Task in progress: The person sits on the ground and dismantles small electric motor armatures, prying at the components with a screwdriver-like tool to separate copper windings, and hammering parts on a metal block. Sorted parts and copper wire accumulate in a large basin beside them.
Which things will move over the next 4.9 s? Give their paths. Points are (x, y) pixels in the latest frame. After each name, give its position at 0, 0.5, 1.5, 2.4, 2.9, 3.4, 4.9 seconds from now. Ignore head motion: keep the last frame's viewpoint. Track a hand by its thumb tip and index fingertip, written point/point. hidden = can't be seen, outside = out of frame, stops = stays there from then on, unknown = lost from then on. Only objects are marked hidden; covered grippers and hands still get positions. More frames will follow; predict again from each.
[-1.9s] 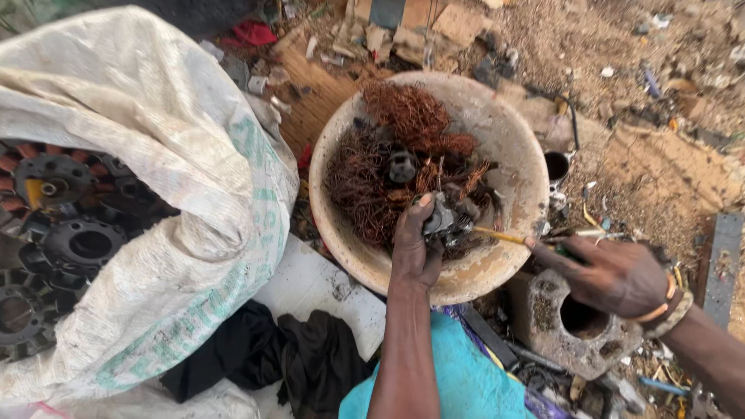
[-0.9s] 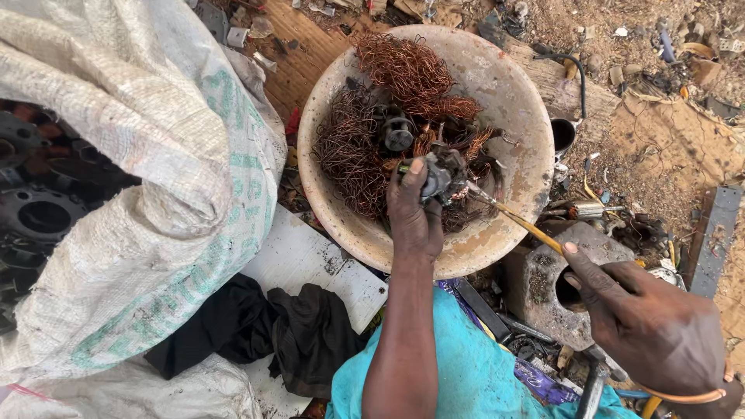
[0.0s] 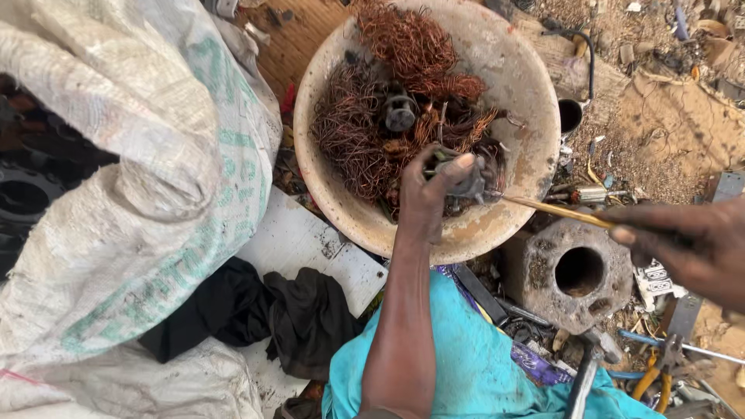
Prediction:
small grey motor armature: (462, 178) (453, 169) (446, 157) (442, 173) (434, 177) (436, 163) (425, 165)
long screwdriver with yellow shaft and green handle: (570, 214) (541, 223) (486, 233) (523, 236) (526, 217) (486, 212) (515, 236)
left hand: (461, 167)/(442, 146) (438, 154)/(437, 143) (414, 148)/(422, 146) (421, 157)/(448, 139) (410, 152)/(434, 151) (407, 152)/(421, 143) (391, 146)/(403, 145)
right hand: (616, 240)/(600, 228) (574, 248)/(557, 226) (504, 268)/(490, 243) (550, 257)/(534, 238) (563, 236)/(545, 217) (499, 248)/(492, 223) (525, 272)/(533, 248)

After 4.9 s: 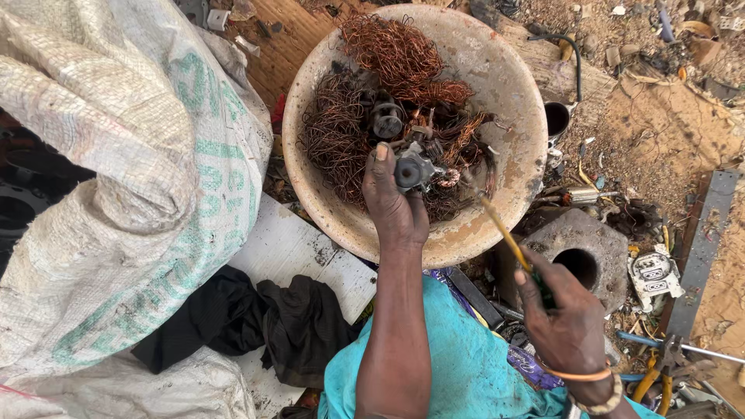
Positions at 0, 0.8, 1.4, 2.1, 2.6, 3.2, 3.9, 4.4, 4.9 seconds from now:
small grey motor armature: (416, 170) (420, 168) (417, 166) (401, 170) (409, 157) (424, 163) (424, 175) (410, 167) (434, 156)
long screwdriver with yellow shaft and green handle: (508, 239) (477, 126) (472, 124) (482, 165) (494, 135) (502, 118) (526, 123) (527, 126) (593, 230)
left hand: (381, 153)/(394, 151) (371, 162)/(407, 140) (381, 149)/(406, 132) (365, 162)/(386, 147) (367, 155)/(394, 138) (378, 151)/(429, 132) (382, 153)/(436, 149) (375, 157)/(396, 148) (382, 155)/(403, 134)
right hand: (519, 275)/(525, 251) (449, 187)/(481, 148) (449, 188)/(476, 147) (466, 188)/(500, 175) (463, 189)/(476, 172) (452, 188)/(475, 158) (461, 187)/(493, 166) (509, 163)/(535, 154) (563, 264)/(578, 252)

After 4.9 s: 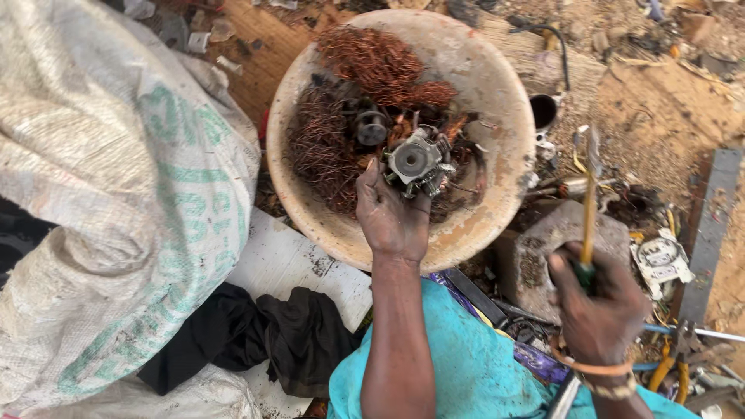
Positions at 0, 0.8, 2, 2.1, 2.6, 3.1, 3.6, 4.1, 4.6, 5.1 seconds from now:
small grey motor armature: (416, 162) (563, 291) (570, 307) (570, 307) (570, 307) (570, 307) (542, 294) (547, 307) (541, 302) (555, 303)
long screwdriver with yellow shaft and green handle: (589, 221) (684, 364) (671, 346) stops
black rag: (250, 338) (250, 338) (250, 295) (230, 326) (244, 383) (264, 345) stops
hammer with steel handle: (565, 397) (565, 397) (565, 397) (565, 397) (565, 397) (565, 397) (565, 397) (565, 397) (565, 397) (533, 365)
left hand: (368, 163)/(389, 139) (554, 260)/(536, 249) (247, 309)/(223, 306) (225, 350)/(193, 355) outside/(177, 417) (500, 327)/(486, 286) (506, 295)/(534, 267) (506, 309)/(544, 278) (510, 322)/(542, 268) (527, 320)/(554, 266)
right hand: (560, 258)/(576, 244) (651, 386)/(669, 378) (624, 325)/(635, 277) (542, 368)/(541, 301) outside outside outside outside outside (522, 360)/(544, 346)

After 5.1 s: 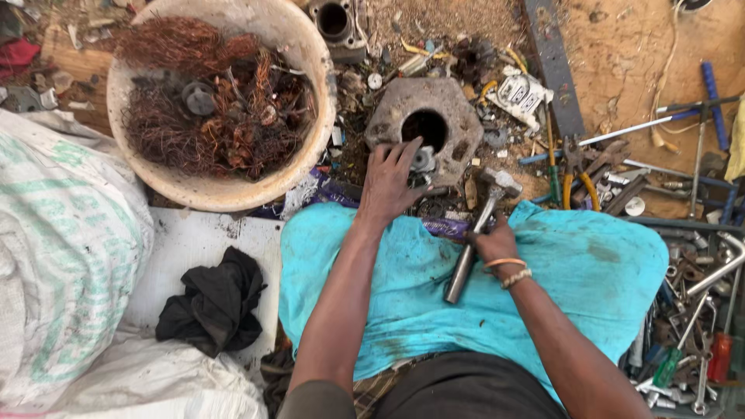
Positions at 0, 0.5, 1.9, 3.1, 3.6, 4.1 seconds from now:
hammer with steel handle: (477, 234) (513, 236) (477, 240) (501, 241) (480, 239) (524, 224)
right hand: (467, 234)/(485, 215) (501, 227)/(507, 216) (467, 237)/(480, 218) (487, 240)/(510, 218) (467, 241)/(484, 216) (516, 215)/(514, 206)

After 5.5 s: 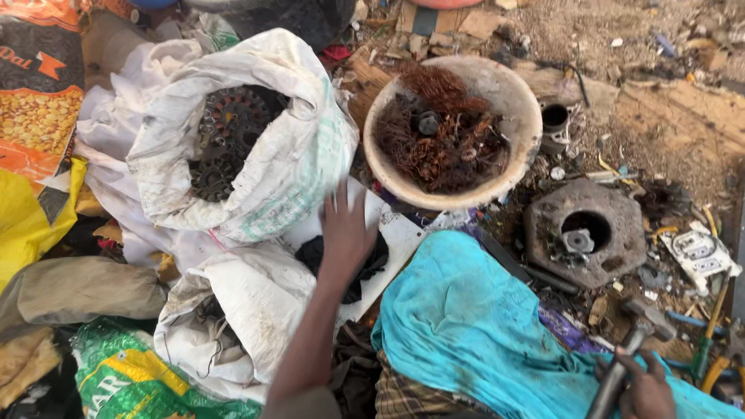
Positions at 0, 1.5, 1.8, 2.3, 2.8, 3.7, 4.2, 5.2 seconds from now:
black rag: (343, 258) outside outside (600, 361) (456, 305) (579, 361) (571, 347) (589, 377)
hammer with steel handle: (619, 367) (586, 359) (586, 359) (586, 359) (586, 359) (624, 327) (613, 323) (613, 345)
left hand: (380, 216)/(362, 185) outside outside outside outside (547, 372)/(543, 370) (528, 358)/(530, 354) (563, 377)/(563, 348)
right hand: (625, 355)/(639, 352) outside outside (642, 348)/(646, 343) (461, 334)/(457, 307) (583, 339)/(610, 318) (577, 336)/(596, 329) (586, 384)/(608, 366)

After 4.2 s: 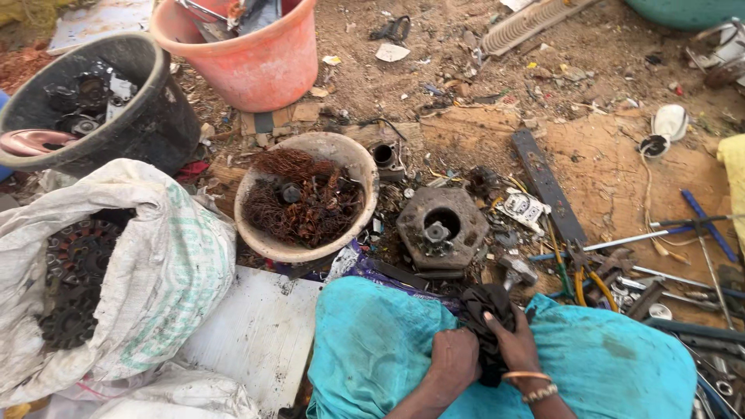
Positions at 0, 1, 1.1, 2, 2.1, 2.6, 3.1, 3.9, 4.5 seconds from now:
black rag: (489, 326) (513, 344) (523, 341) (491, 289) (517, 295) (572, 284) (291, 305) (263, 358) (266, 364)
hammer with steel handle: (505, 289) (500, 300) (489, 318) (487, 310) stops
dark flat steel chisel: (398, 275) (398, 275) (398, 275) (398, 275) (398, 275) (398, 275) (398, 275) (405, 285) (482, 221)
left hand: (468, 358)/(468, 353) (486, 351)/(475, 326) (490, 345)/(476, 320) (458, 286)/(454, 259) (515, 320)/(497, 276) (568, 408)/(554, 334) (293, 304)/(284, 292) (297, 344)/(277, 331) (315, 331)/(301, 317)
right hand: (488, 314)/(502, 302) (516, 352)/(525, 328) (529, 349)/(538, 328) (530, 290)/(485, 254) (505, 291)/(484, 256) (569, 273)/(590, 251) (440, 348)/(433, 330) (419, 299)/(432, 290) (510, 259)/(526, 242)

